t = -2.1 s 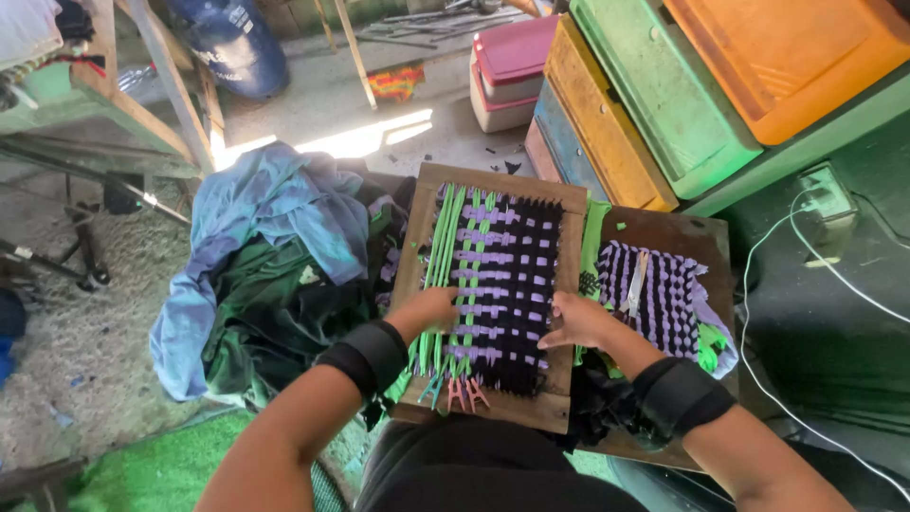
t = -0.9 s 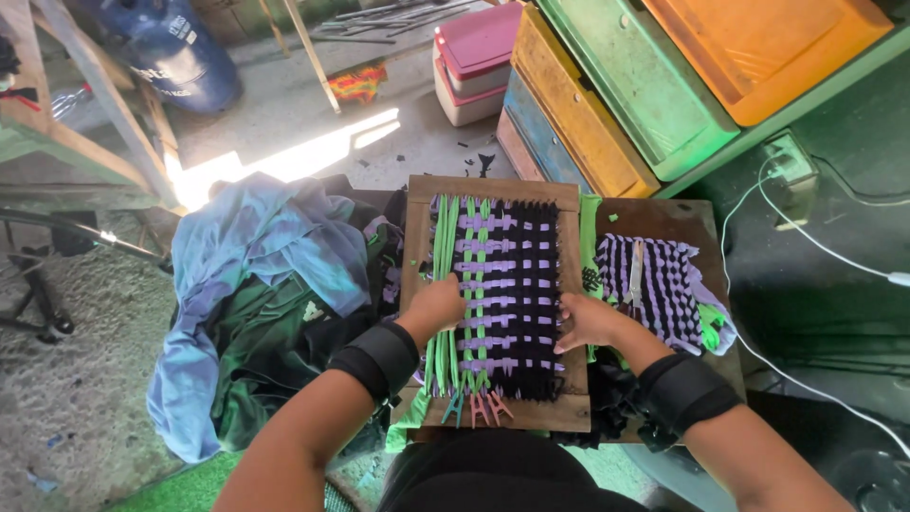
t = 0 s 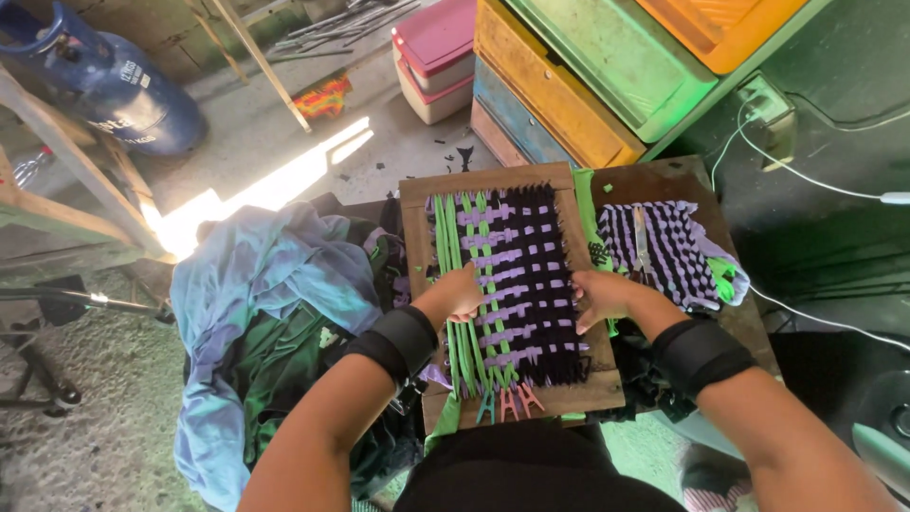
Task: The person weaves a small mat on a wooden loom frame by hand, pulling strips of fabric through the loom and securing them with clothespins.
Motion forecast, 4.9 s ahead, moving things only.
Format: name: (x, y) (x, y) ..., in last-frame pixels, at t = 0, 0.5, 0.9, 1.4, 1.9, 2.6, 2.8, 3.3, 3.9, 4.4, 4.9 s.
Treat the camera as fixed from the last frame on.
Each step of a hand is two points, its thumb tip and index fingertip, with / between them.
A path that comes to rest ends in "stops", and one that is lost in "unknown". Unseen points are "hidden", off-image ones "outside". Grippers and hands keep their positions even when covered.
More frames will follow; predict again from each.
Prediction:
green fabric strip: (458, 259) (458, 259) (458, 259) (458, 259) (458, 259) (456, 277) (457, 273) (462, 272) (472, 262) (421, 315) (428, 425)
left hand: (472, 298)/(468, 263) (473, 282)/(469, 246) (465, 245)/(462, 220) (460, 266)/(465, 235) (496, 386)/(486, 337) (497, 407)/(503, 365) (495, 408)/(503, 366) (497, 404)/(503, 366) (482, 389)/(490, 359) (491, 362)/(477, 351) (469, 378)/(479, 362)
right hand: (581, 339)/(578, 298) (581, 338)/(578, 296) (578, 337)/(576, 296) (572, 332)/(572, 294) (512, 221)/(514, 219) (469, 212)/(461, 213) (470, 217)/(461, 216) (464, 196)/(451, 189) (478, 172)/(472, 176) (410, 223)/(406, 226) (455, 377)/(448, 363)

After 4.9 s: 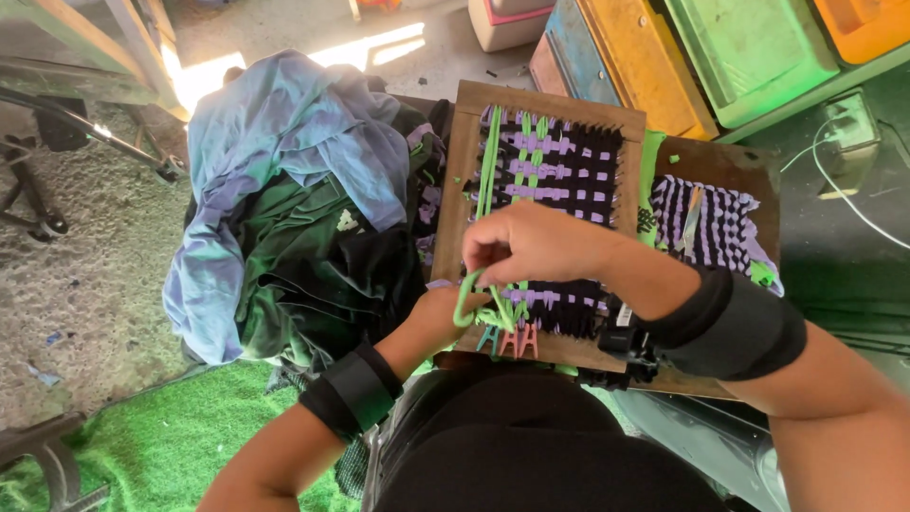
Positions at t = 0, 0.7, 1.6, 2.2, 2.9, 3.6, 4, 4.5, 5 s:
green fabric strip: (466, 306) (485, 330) (491, 321) (489, 319) (495, 269) (519, 232) (509, 223) (486, 221) (494, 223)
left hand: (474, 312)/(487, 299) (464, 323)/(473, 318) (481, 324)/(470, 315) (479, 314)/(470, 312) (492, 316)/(473, 311) (485, 332)/(480, 298) (479, 332)/(488, 306) (480, 335)/(481, 312) (480, 334)/(477, 313)
right hand: (481, 289)/(476, 274) (491, 301)/(487, 297) (498, 295)/(498, 286) (499, 286)/(495, 283) (508, 258)/(509, 249) (540, 186)/(538, 183) (515, 155)/(506, 159) (491, 138)/(494, 131) (494, 150)/(494, 146)

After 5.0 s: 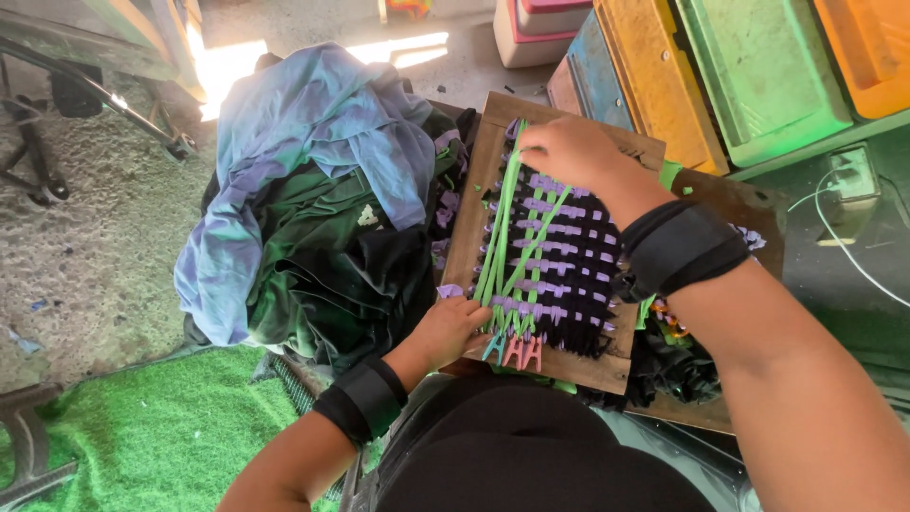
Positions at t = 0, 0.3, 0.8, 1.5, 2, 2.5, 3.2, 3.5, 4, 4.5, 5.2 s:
green fabric strip: (520, 228) (523, 228) (498, 294) (497, 314) (504, 315) (504, 304) (495, 295) (513, 253) (529, 212) (527, 219) (496, 270)
left hand: (488, 338)/(487, 316) (489, 337)/(487, 317) (508, 293)/(506, 281) (478, 306)/(486, 299) (482, 315)/(478, 311) (492, 320)/(489, 301) (494, 312)/(492, 295) (494, 308)/(487, 294) (489, 309)/(504, 287) (499, 304)/(487, 295) (511, 279)/(505, 268)
right hand: (523, 158)/(522, 154) (536, 153)/(541, 151) (508, 299)/(500, 291) (503, 286)/(500, 280) (503, 287)/(511, 283) (507, 280)/(505, 278) (511, 279)/(510, 271) (519, 243)/(525, 244) (541, 141)/(551, 140) (545, 146)/(547, 146) (509, 259)/(499, 254)

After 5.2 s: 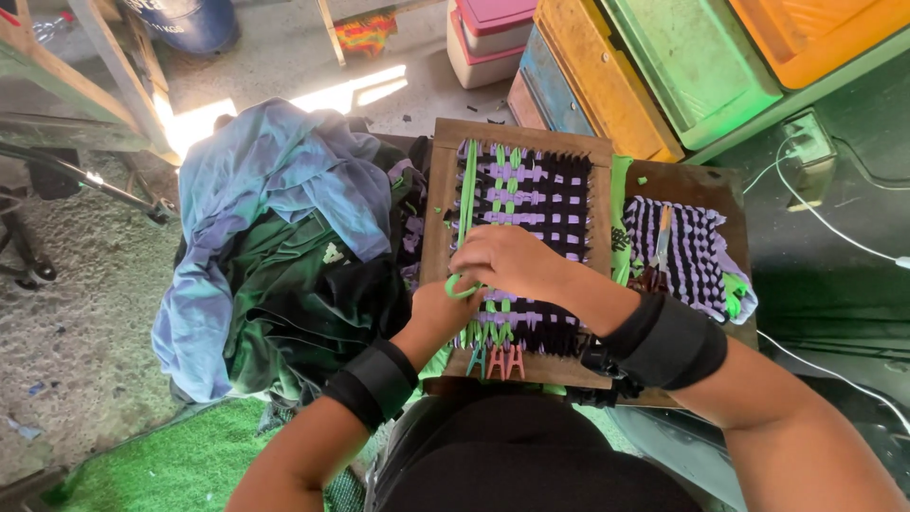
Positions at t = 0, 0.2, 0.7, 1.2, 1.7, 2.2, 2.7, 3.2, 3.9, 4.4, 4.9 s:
green fabric strip: (458, 287) (457, 285) (470, 302) (477, 305) (474, 301) (478, 297) (474, 296) (490, 233) (496, 208) (484, 233) (490, 243)
left hand: (483, 293)/(477, 283) (478, 289)/(474, 279) (479, 315)/(461, 314) (461, 310)/(455, 312) (465, 313)/(456, 308) (466, 314)/(455, 305) (466, 316)/(456, 304) (466, 313)/(477, 293) (467, 316)/(478, 295) (482, 271)/(466, 270) (462, 247)/(456, 246)
right hand: (469, 275)/(459, 271) (476, 272)/(465, 262) (471, 304)/(465, 303) (487, 285)/(483, 282) (486, 273)/(485, 273) (483, 270)/(479, 271) (480, 275)/(485, 275) (492, 190)/(501, 190) (500, 136)/(505, 137) (473, 183)/(479, 181) (514, 217)/(515, 217)

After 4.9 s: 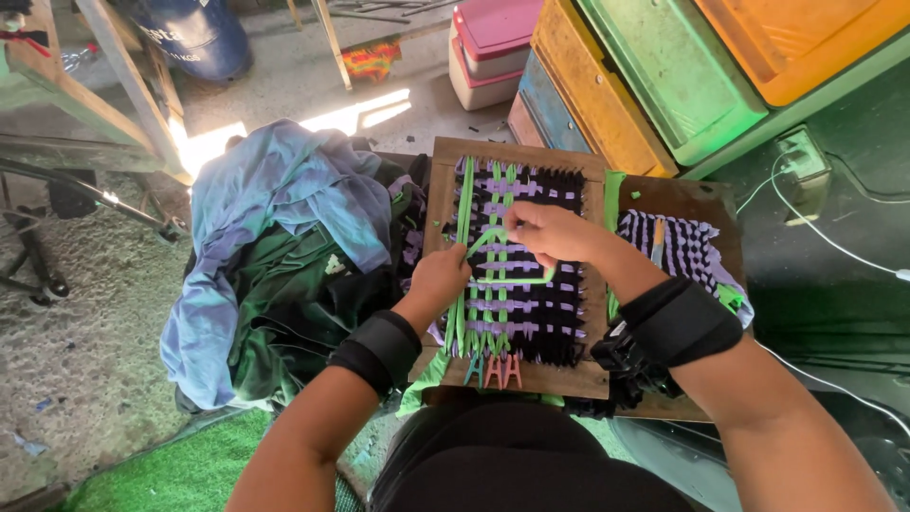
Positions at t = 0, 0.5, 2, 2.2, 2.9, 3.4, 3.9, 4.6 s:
green fabric strip: (491, 256) (490, 256) (481, 291) (477, 289) (475, 285) (474, 292) (478, 285) (478, 279)
left hand: (464, 260)/(458, 259) (469, 287)/(474, 270) (465, 306)/(468, 303) (463, 304)/(467, 300) stops
right hand: (514, 230)/(514, 230) (504, 235)/(491, 224) (483, 276)/(481, 267) (483, 272)/(485, 266) (482, 270)/(475, 259) (480, 268)/(484, 267) (481, 268)/(478, 268) (479, 257)/(481, 260)

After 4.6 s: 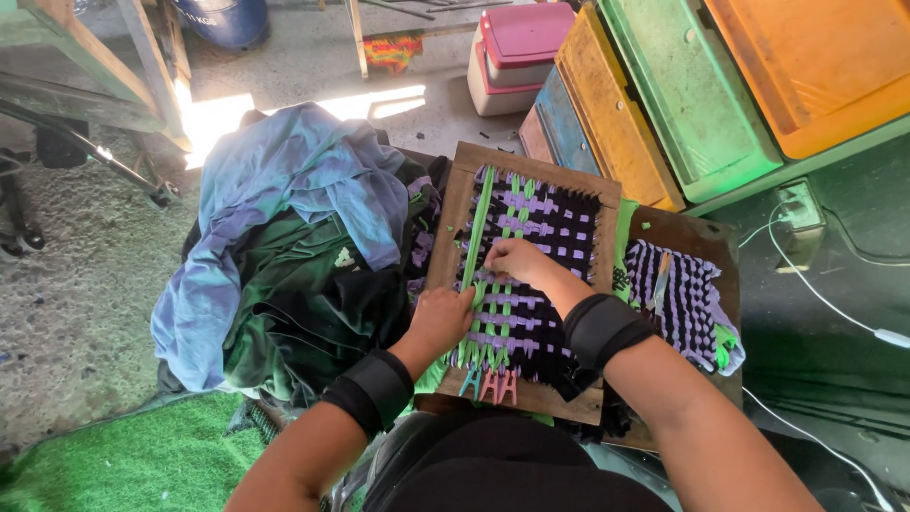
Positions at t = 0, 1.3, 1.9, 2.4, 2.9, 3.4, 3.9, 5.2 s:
green fabric strip: (482, 287) (496, 231) (498, 231) (500, 231) (503, 232) (499, 238) (499, 236) (489, 234)
left hand: (469, 311)/(466, 302) (465, 307)/(482, 276) (476, 274)/(476, 279) (479, 272)/(479, 274) (483, 273)/(481, 276) (500, 213)/(498, 206) (504, 225)/(494, 214) (495, 204)/(486, 209)
right hand: (485, 266)/(486, 269) (515, 176)/(509, 175) (507, 188)/(508, 184) (510, 189)/(510, 188) (522, 183)/(512, 187) (511, 187)/(502, 192) (518, 209)/(511, 208) (500, 229)/(499, 223)

